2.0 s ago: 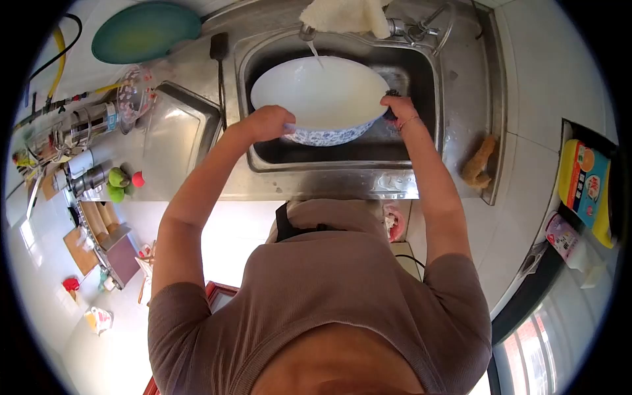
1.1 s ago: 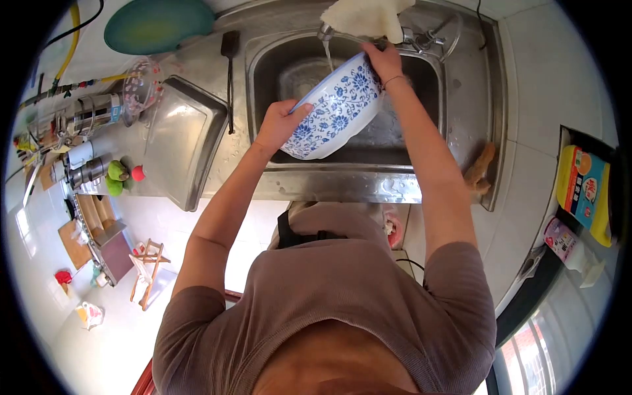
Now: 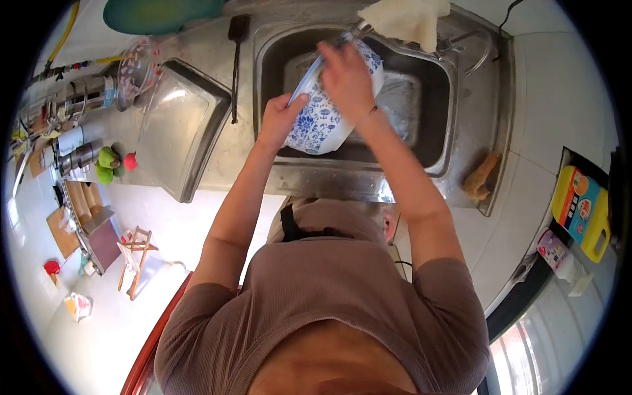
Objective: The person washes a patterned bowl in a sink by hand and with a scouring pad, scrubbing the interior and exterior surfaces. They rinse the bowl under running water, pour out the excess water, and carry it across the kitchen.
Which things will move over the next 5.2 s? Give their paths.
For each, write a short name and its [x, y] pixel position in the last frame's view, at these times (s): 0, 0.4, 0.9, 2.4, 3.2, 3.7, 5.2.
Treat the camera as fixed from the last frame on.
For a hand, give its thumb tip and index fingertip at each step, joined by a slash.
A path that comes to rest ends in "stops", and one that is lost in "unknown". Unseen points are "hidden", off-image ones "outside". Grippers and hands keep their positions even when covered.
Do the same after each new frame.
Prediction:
blue floral white bowl: [331, 101] [325, 89] [311, 91] [317, 103] [326, 94] [334, 100] [328, 99]
dark scouring pad: [336, 49] [314, 74] [327, 78] hidden [357, 76] [334, 48] hidden
left hand: [305, 96]/[310, 98] [294, 93]/[299, 96] [281, 95]/[286, 97] [306, 77]/[312, 81] [316, 86]/[321, 84] [325, 102]/[328, 99] [306, 142]/[320, 130]
right hand: [328, 67]/[324, 50] [308, 100]/[303, 86] [325, 102]/[312, 86] [318, 30]/[319, 30] [358, 83]/[354, 67] [335, 71]/[324, 61] [333, 73]/[334, 72]

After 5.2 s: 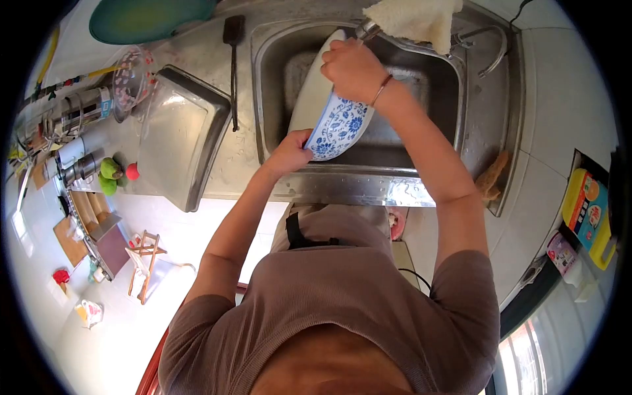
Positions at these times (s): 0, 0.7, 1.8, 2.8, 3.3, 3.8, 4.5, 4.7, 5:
blue floral white bowl: [333, 104] [340, 102] [342, 101] [338, 101] [339, 102] [345, 106] [352, 105] [335, 100] [334, 98]
left hand: [312, 149]/[326, 136] [329, 119]/[339, 98] [316, 125]/[328, 104] [306, 132]/[318, 109] [308, 138]/[320, 118] [335, 100]/[343, 86] [327, 118]/[340, 96] [304, 123]/[318, 100] [302, 129]/[316, 104]
right hand: [337, 76]/[338, 74] [348, 65]/[345, 49] [367, 68]/[362, 55] [342, 68]/[341, 55] [332, 68]/[328, 63] [339, 51]/[336, 50] [343, 53]/[348, 51] [323, 69]/[324, 51] [349, 46]/[345, 40]

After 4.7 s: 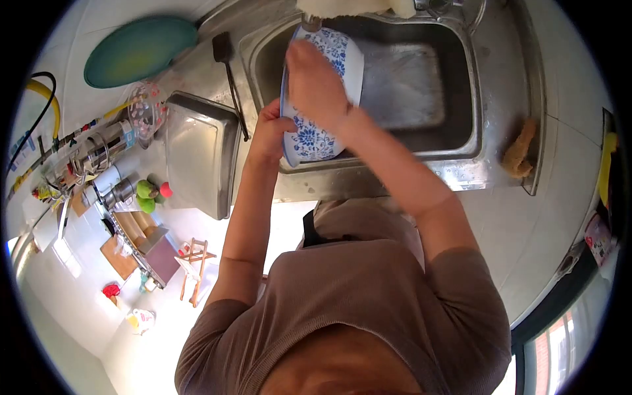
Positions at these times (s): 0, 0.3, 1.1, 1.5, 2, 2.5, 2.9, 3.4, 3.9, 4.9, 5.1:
dark scouring pad: hidden hidden [350, 75] [341, 65] [329, 54] [317, 43] [343, 82] [362, 79] [300, 68] [310, 73] [312, 74]
left hand: [295, 126]/[304, 99] [293, 132]/[303, 104] [288, 133]/[298, 105] [288, 133]/[298, 109] [290, 131]/[296, 108] [293, 133]/[302, 106] [306, 84]/[311, 70] [326, 82]/[328, 70] [306, 113]/[312, 94] [310, 120]/[314, 104] [313, 118]/[319, 100]
right hand: [297, 69]/[295, 51] [324, 36]/[321, 31] [355, 78]/[352, 57] [285, 73]/[276, 53] [279, 97]/[275, 85] [318, 34]/[314, 29] [338, 87]/[340, 64] [366, 78]/[364, 62] [304, 74]/[298, 53] [294, 72]/[286, 53] [311, 15]/[312, 9]

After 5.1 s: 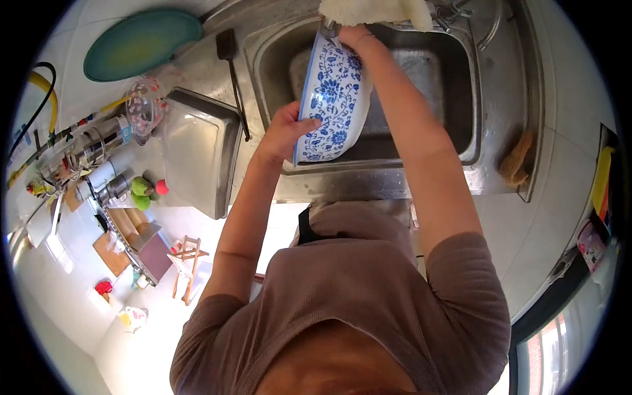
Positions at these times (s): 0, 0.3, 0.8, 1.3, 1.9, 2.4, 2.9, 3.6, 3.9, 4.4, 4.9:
dark scouring pad: [322, 78] [325, 80] [367, 85] [369, 58] hidden hidden [338, 48] [363, 104] [341, 89] [315, 74] [308, 71]
left hand: [320, 122]/[326, 104] [321, 122]/[327, 106] [327, 91]/[332, 79] [336, 95]/[338, 84] [310, 122]/[315, 108] [311, 123]/[316, 109] [312, 124]/[316, 109] [342, 65]/[347, 61] [321, 101]/[325, 91] [308, 119]/[314, 106] [309, 121]/[313, 106]
right hand: [321, 17]/[322, 11] [325, 91]/[319, 64] [365, 86]/[369, 65] [370, 53]/[368, 39] [311, 28]/[312, 19] [309, 21]/[311, 14] [339, 35]/[339, 29] [358, 110]/[365, 85] [338, 104]/[331, 80] [301, 89]/[299, 61] [290, 95]/[290, 66]

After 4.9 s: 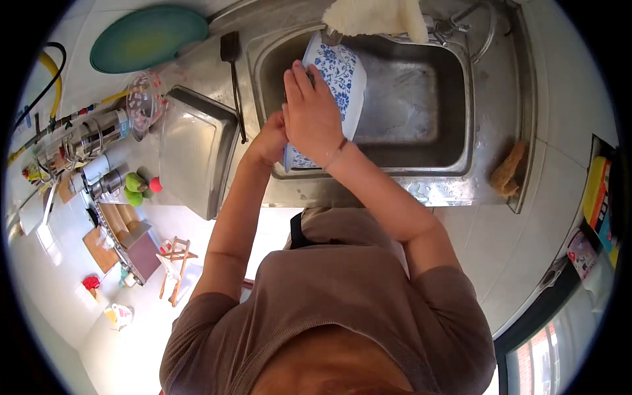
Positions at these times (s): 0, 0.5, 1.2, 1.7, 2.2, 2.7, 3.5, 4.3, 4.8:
blue floral white bowl: [327, 101] [325, 104] [331, 106] [326, 106] [325, 104] [312, 96] [299, 103] [308, 103] [304, 106]
dark scouring pad: [309, 78] [355, 70] [357, 78] [322, 65] hidden hidden [321, 71] [313, 62] [308, 57]
left hand: [307, 126]/[311, 112] [308, 129]/[316, 115] [320, 103]/[325, 94] [309, 127]/[315, 115] [301, 135]/[305, 124] [274, 138]/[279, 127] [285, 75]/[290, 77] [283, 79]/[288, 77] [281, 82]/[287, 78]
right hand: [291, 100]/[293, 72] [358, 55]/[358, 45] [358, 69]/[358, 56] [318, 53]/[320, 42] [304, 65]/[308, 46] [286, 80]/[282, 64] [324, 68]/[323, 50] [277, 59]/[276, 45] [291, 43]/[294, 41]

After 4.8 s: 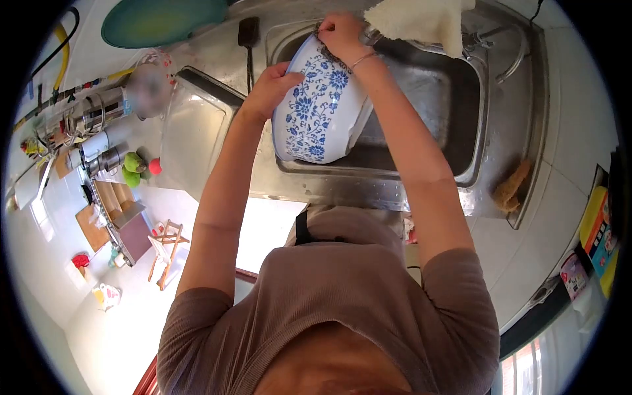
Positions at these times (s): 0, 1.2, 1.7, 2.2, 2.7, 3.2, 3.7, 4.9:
blue floral white bowl: [323, 101] [340, 100] [336, 98] [321, 92] [319, 93] stops
dark scouring pad: [332, 51] [353, 50] [347, 50] [377, 70] [372, 90] [370, 107] [370, 109] [340, 111]
left hand: [303, 73]/[309, 70] [334, 83]/[336, 81] [311, 113]/[316, 106] [273, 115]/[278, 107] [268, 115]/[274, 107] [258, 109]/[265, 98] stops
right hand: [316, 34]/[320, 33] [343, 27]/[347, 22] [340, 39]/[341, 31] [383, 60]/[381, 50] [381, 86]/[384, 72] [376, 103]/[382, 88] [376, 103]/[384, 86] [348, 109]/[356, 85]

